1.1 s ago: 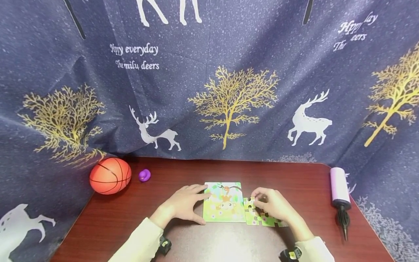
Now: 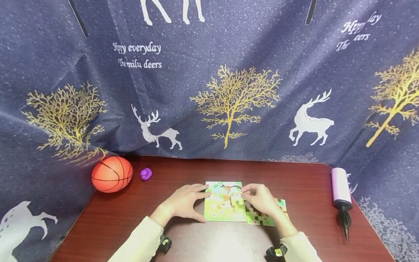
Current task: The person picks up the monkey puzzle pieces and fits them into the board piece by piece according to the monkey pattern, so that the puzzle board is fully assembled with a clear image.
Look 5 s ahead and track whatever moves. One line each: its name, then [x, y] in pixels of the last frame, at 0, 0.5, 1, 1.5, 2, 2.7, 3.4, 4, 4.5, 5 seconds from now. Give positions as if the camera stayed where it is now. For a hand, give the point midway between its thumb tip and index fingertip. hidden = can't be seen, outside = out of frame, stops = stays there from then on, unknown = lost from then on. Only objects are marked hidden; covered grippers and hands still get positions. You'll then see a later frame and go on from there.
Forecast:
pale green and yellow puzzle piece: [237, 199] [216, 200] [213, 200] [212, 201] [212, 201] hidden hidden hidden hidden hidden
right hand: [241, 195] [221, 198] [218, 196] [224, 195] [255, 192] [266, 203] [265, 204] [265, 202] [265, 198] [264, 195]

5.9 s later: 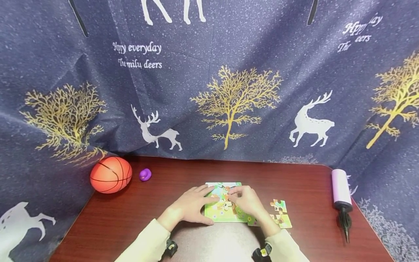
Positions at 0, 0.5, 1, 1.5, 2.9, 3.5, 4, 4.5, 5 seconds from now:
right hand: [227, 197] [225, 197] [225, 198] [225, 200] [226, 202] [226, 202] [227, 202] [270, 193] [288, 202]

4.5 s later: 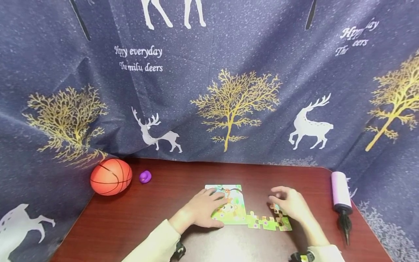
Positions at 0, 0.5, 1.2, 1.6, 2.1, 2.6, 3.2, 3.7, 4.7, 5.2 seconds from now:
orange and teal puzzle piece: [276, 208] [276, 208] [279, 208] [279, 208] [278, 207] [276, 205] [255, 200] [241, 201] [237, 202] [237, 202]
right hand: [269, 195] [287, 204] [281, 207] [279, 208] [277, 208] [278, 203] [259, 197] [246, 200] [240, 199] [239, 199]

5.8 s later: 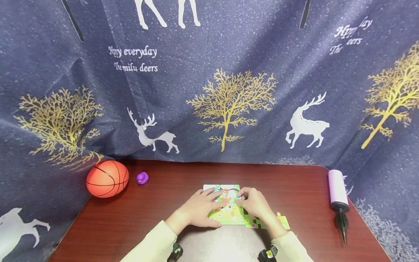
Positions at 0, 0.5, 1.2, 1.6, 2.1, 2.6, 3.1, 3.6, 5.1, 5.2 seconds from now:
green flowered corner puzzle piece: [251, 222] [251, 222] [252, 220] [251, 222] [247, 222] [246, 221] [242, 221] [226, 213] [209, 208] [209, 208]
left hand: [225, 215] [225, 214] [214, 205] [210, 208] unknown
right hand: [235, 201] [246, 205] [257, 226] [256, 225] [252, 226] [250, 223] [245, 219] [228, 211] [214, 205] [215, 205]

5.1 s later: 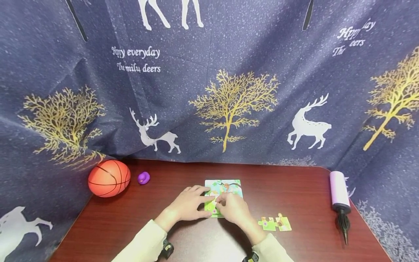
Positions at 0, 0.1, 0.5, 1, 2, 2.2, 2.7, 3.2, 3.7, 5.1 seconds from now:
green flowered edge puzzle piece: [268, 225] [268, 225] [268, 225] [268, 225] [268, 225] [268, 225] [267, 224] [267, 225] [267, 227] [247, 212]
left hand: [213, 207] [213, 207] [213, 207] [214, 207] [213, 206] [213, 206] [216, 204] [218, 201] stops
right hand: [216, 206] [216, 206] [221, 205] [246, 202] [271, 209] [270, 214] [271, 226] [272, 230] [272, 229] [249, 208]

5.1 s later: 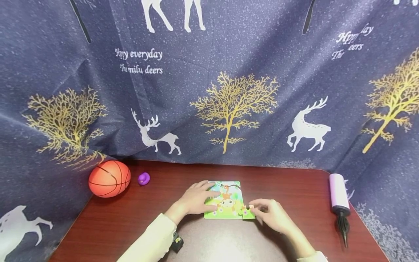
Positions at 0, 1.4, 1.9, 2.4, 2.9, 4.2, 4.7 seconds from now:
green flowered edge puzzle piece: [247, 213] [225, 212] stops
left hand: [218, 201] [218, 201] [218, 202] [223, 201] [227, 200] [230, 199] [230, 199]
right hand: [249, 210] [226, 207] [230, 210] [229, 210] [254, 212] [284, 229] [284, 228]

